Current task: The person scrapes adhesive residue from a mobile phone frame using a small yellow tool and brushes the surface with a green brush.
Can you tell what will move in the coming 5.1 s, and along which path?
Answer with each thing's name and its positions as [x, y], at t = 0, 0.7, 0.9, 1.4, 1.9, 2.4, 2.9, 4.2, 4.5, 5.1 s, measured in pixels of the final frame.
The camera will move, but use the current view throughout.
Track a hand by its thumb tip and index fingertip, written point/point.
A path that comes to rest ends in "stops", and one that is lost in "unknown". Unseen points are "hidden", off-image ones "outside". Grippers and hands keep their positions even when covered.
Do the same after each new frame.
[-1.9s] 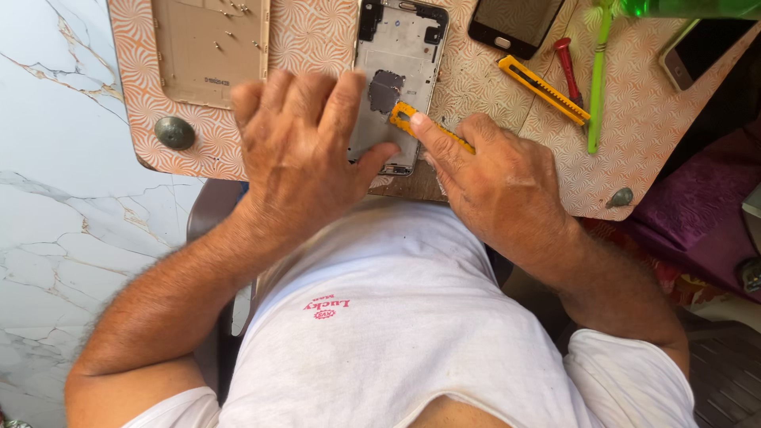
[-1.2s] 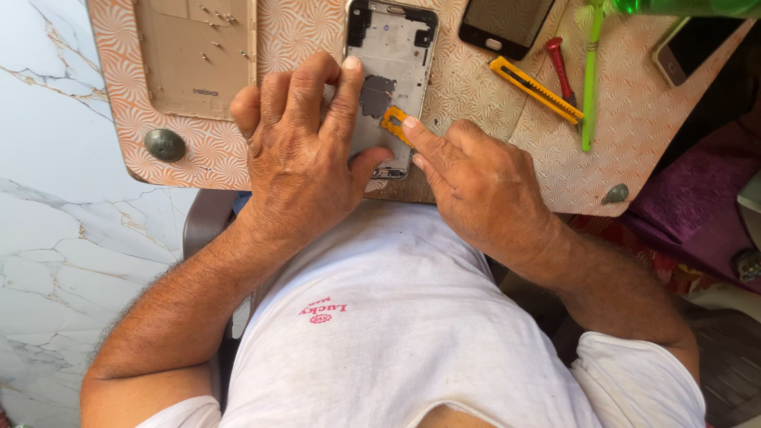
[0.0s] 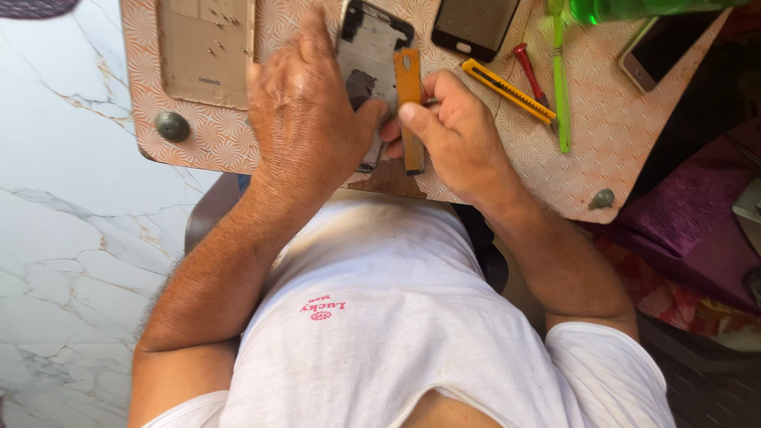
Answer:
flat yellow scraper tool: [410, 112] [438, 138] [430, 135] [419, 123] [390, 128] [387, 139] [388, 142] [393, 141] [391, 138] [393, 115]
left hand: [378, 104]/[311, 2] [356, 75]/[385, 39] [362, 70]/[397, 44] [336, 48]/[400, 39] [296, 36]/[394, 37] [303, 56]/[372, 24] [295, 50]/[361, 13] [318, 58]/[369, 17] [319, 55]/[375, 17] [315, 50]/[371, 13]
right hand: [408, 110]/[402, 102] [450, 165]/[457, 141] [447, 164]/[435, 124] [426, 149]/[400, 103] [396, 162]/[381, 113] [393, 158]/[383, 117] [398, 164]/[388, 120] [400, 153]/[394, 113] [399, 150]/[391, 111] [401, 131]/[399, 95]

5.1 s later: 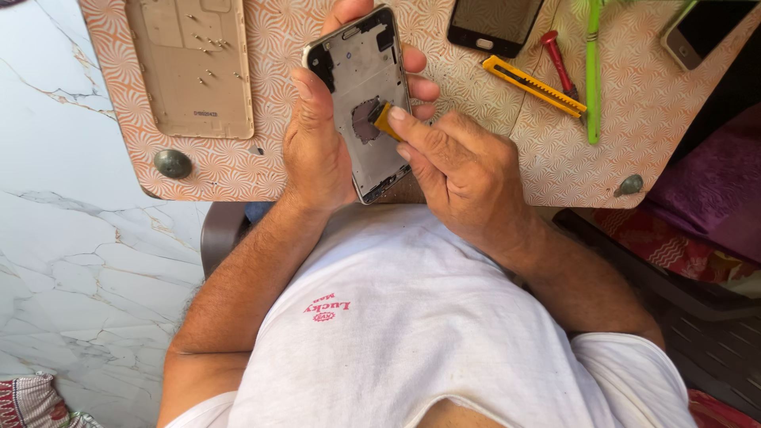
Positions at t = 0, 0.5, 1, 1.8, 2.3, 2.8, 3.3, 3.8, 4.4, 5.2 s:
silver phone frame: [363, 105] [365, 107] [370, 112] [370, 114] [363, 100] [365, 98] [368, 93] [384, 111] [379, 120] [374, 119]
flat yellow scraper tool: [392, 124] [416, 123] [437, 120] [400, 121] [496, 157] [485, 172] stops
green toothbrush: [592, 67] [592, 67] [592, 67] [592, 67] [592, 67] [597, 51] [486, 174] [432, 167] [457, 102] [503, 83]
left hand: [293, 83]/[358, 17] [294, 88]/[362, 16] [297, 85]/[363, 14] [255, 63]/[371, 5] [274, 61]/outside [284, 46]/[355, 5] [280, 28]/[393, 4] [248, 37]/outside [281, 64]/outside [290, 63]/outside
right hand: [400, 153]/[396, 116] [410, 125]/[422, 106] [414, 114]/[435, 100] [409, 149]/[399, 97] [476, 177]/[493, 131] [590, 75]/[614, 63] [507, 171]/[505, 163] [447, 154]/[442, 137] [481, 93]/[476, 62] [496, 89]/[505, 66]

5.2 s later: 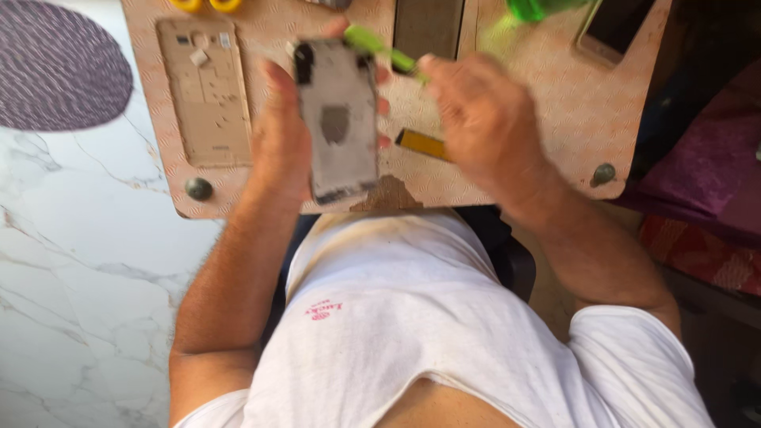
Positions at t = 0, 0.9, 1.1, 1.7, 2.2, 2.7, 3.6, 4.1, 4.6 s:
silver phone frame: [339, 120] [319, 114] [318, 112] [311, 108] [308, 119] [320, 113] [303, 107] stops
green toothbrush: [422, 74] [430, 112] [421, 124] [416, 144] [423, 131] [364, 180] [411, 157] [583, 134] [572, 118]
left hand: [259, 71]/[337, 25] [254, 71]/[323, 19] [258, 73]/[322, 21] [245, 76]/[319, 61] [269, 71]/[343, 74] [256, 75]/[323, 71] [229, 77]/[315, 58] [213, 86]/[297, 75] [219, 88]/[307, 58]
right hand: [430, 86]/[425, 64] [438, 113]/[433, 100] [433, 126]/[425, 104] [423, 147]/[420, 137] [444, 137]/[423, 125] [390, 174]/[379, 160] [419, 150]/[417, 142] [591, 138]/[598, 131] [559, 123]/[578, 110]

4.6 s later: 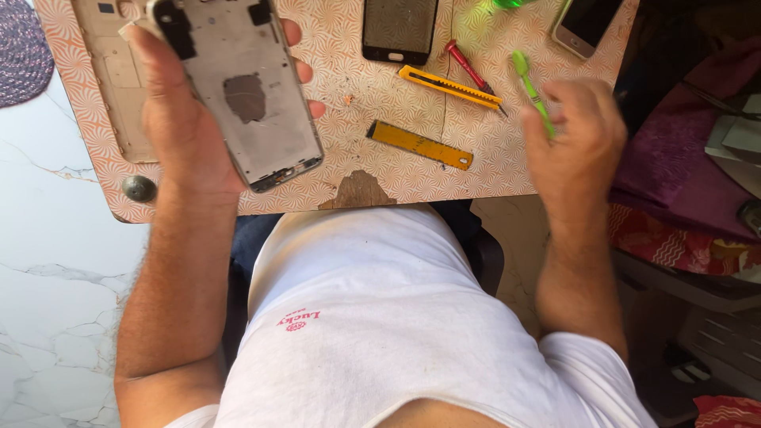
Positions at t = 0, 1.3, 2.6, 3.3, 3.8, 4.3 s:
silver phone frame: [244, 86] [274, 87] [278, 81] [281, 88] [281, 86] [272, 89]
green toothbrush: [537, 102] [551, 113] stops
black phone screen panel: [400, 24] outside [458, 58] [449, 64] [447, 59] [411, 64]
left hand: [136, 62]/[249, 29] [200, 43]/[283, 17] [195, 58]/[286, 28] [198, 62]/[288, 38] [198, 62]/[286, 36] [203, 56]/[279, 37]
right hand: [523, 108]/[542, 95] outside [427, 23]/[416, 76] [422, 19]/[407, 75] [424, 15]/[405, 71] [432, 5]/[404, 45]

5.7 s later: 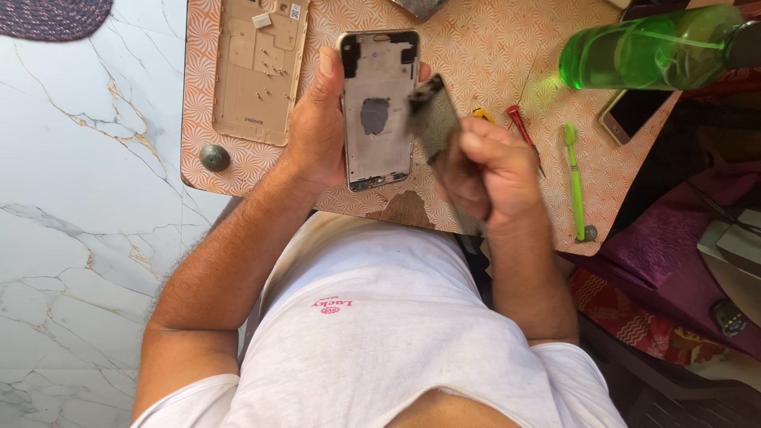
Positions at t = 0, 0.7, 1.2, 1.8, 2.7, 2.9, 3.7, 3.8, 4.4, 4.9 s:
silver phone frame: [379, 109] [394, 117] [392, 120] [388, 119] [383, 115] [382, 117] [381, 112] [379, 113] [384, 114] [387, 116]
black phone screen panel: [446, 152] [398, 119] [396, 122] [392, 121] [519, 63] [518, 69] [515, 97] stops
left hand: [318, 51]/[403, 54] [333, 63]/[410, 74] [382, 93]/[413, 82] [352, 75]/[416, 75] [325, 68]/[404, 64] [331, 73]/[402, 67] [328, 58]/[404, 65] [327, 60]/[402, 63] [366, 94]/[403, 84] [355, 82]/[397, 91]
right hand: [477, 133]/[468, 158] [422, 128]/[417, 131] [406, 130]/[425, 137] [407, 129]/[427, 131] [557, 20]/[561, 48] unknown

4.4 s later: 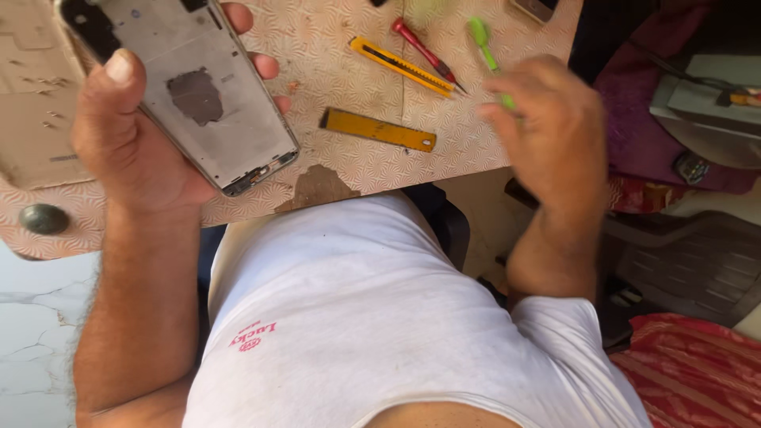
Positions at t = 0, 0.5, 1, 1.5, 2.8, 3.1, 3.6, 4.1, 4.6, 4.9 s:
silver phone frame: [190, 86] [205, 83] [215, 91] [131, 107] outside [0, 143] [161, 110] [214, 103] [233, 95] [223, 103]
flat yellow scraper tool: [378, 130] [378, 130] [394, 117] [532, 131] [417, 110] [323, 168] [373, 125] [280, 153] [273, 143] [272, 147]
left hand: [130, 69]/[206, 27] [113, 52]/[206, 40] [132, 56]/[218, 35] outside/[75, 52] outside outside [93, 77]/[115, 35] [153, 69]/[212, 17] [200, 68]/[223, 29] [166, 84]/[228, 28]
right hand: [471, 116]/[488, 81] [412, 149]/[423, 119] [410, 131]/[414, 122] [505, 110]/[504, 99] [405, 128]/[413, 86] [340, 182]/[313, 148] [376, 140]/[366, 91] [303, 180]/[262, 138] [298, 170]/[260, 131] [298, 175]/[263, 131]

